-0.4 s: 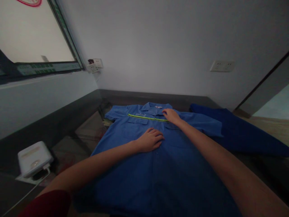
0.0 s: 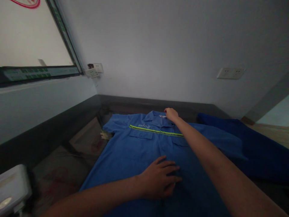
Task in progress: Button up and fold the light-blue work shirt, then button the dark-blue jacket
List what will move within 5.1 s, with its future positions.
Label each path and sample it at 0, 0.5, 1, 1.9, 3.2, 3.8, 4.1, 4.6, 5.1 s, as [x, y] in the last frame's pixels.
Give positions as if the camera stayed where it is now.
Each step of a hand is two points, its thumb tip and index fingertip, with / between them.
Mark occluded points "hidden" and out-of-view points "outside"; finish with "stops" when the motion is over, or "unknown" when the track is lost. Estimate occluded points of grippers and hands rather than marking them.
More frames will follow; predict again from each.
light-blue work shirt: [159, 164] [164, 161] [165, 159] [163, 159] [160, 159] stops
left hand: [175, 187]/[183, 181] [174, 189]/[183, 181] [173, 190]/[184, 182] [174, 188]/[183, 178] [154, 109]/[153, 110] [149, 109]/[150, 109] [148, 113]/[148, 114] [149, 112]/[147, 113] [156, 116]/[154, 111]
right hand: [167, 113]/[164, 113] [161, 113]/[160, 114] [161, 111]/[160, 110] [171, 111]/[169, 110] [172, 110]/[171, 113] [173, 110]/[174, 111] [176, 115]/[175, 116] [174, 113]/[176, 115] [169, 115]/[170, 112]

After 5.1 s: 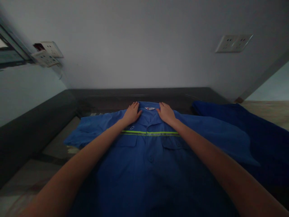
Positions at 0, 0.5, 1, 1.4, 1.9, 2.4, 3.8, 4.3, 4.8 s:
light-blue work shirt: [150, 164] [151, 160] [151, 160] [151, 160] [149, 164] [151, 168] [149, 171] [148, 172] [149, 175]
left hand: [141, 111]/[139, 104] [143, 112]/[142, 106] [147, 116]/[146, 109] [143, 113]/[144, 107] [107, 114]/[109, 109] [87, 124]/[80, 125] [80, 128]/[81, 125] [90, 126]/[96, 116] [94, 148]/[99, 134]
right hand: [158, 109]/[159, 104] [162, 103]/[160, 102] [160, 104]/[158, 103] [145, 122]/[148, 114] [142, 117]/[144, 111] [125, 128]/[131, 120] [92, 139]/[106, 122] [93, 137]/[105, 122] unknown

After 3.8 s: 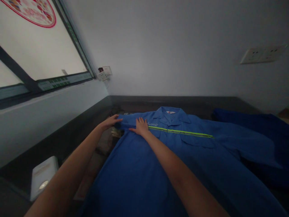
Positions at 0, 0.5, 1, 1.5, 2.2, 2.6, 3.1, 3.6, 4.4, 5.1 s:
left hand: [123, 120]/[122, 118] [131, 118]/[134, 112] [132, 132]/[135, 124] [128, 134]/[131, 128] [126, 134]/[128, 130] [125, 135]/[129, 135] [133, 137]/[137, 132] [135, 141]/[139, 133] [135, 138]/[137, 131] [135, 138]/[137, 131]

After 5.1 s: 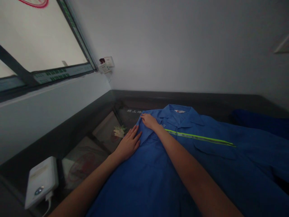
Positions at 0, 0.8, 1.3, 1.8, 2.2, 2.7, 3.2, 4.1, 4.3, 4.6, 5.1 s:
light-blue work shirt: [179, 164] [180, 166] [178, 173] [183, 178] [183, 167] [181, 165] [181, 164] [180, 164] [177, 162] [177, 163] [187, 168]
right hand: [143, 119]/[140, 117] [139, 121]/[139, 115] [145, 121]/[145, 115] [193, 166]/[185, 153] [191, 170]/[184, 156] [192, 171]/[184, 155] [192, 170]/[185, 156] [197, 169]/[191, 162] [212, 163]/[204, 161] [288, 160]/[273, 158] outside

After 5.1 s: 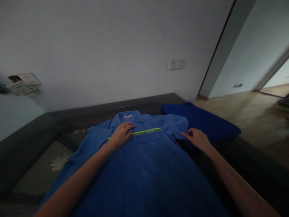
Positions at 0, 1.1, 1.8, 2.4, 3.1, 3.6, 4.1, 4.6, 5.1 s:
left hand: [131, 130]/[135, 127] [164, 114]/[164, 114] [188, 115]/[184, 116] [164, 109]/[163, 106] [152, 119]/[151, 118] [154, 118]/[155, 116] [162, 124]/[161, 118] stops
right hand: [182, 132]/[188, 135] [185, 131]/[185, 123] [183, 131]/[183, 124] [181, 129]/[182, 121] [171, 142]/[164, 135] [175, 142]/[168, 135] [167, 147]/[162, 141] [163, 156]/[158, 146] [162, 161]/[158, 146]

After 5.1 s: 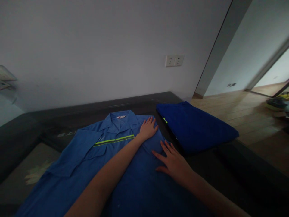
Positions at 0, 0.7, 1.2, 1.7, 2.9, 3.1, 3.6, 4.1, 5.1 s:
light-blue work shirt: [119, 168] [120, 169] [120, 168] [119, 173] [128, 168] [126, 168] [124, 163] [121, 164] [120, 168]
left hand: [157, 126]/[155, 120] [159, 127]/[158, 122] [159, 128]/[157, 121] [143, 119]/[146, 116] [80, 133]/[78, 134] [80, 132]/[78, 132] [77, 131]/[74, 131] [102, 131]/[103, 126] [106, 138]/[109, 133]
right hand: [156, 170]/[152, 152] [156, 158]/[154, 145] [155, 168]/[150, 153] [156, 155]/[151, 145] unknown

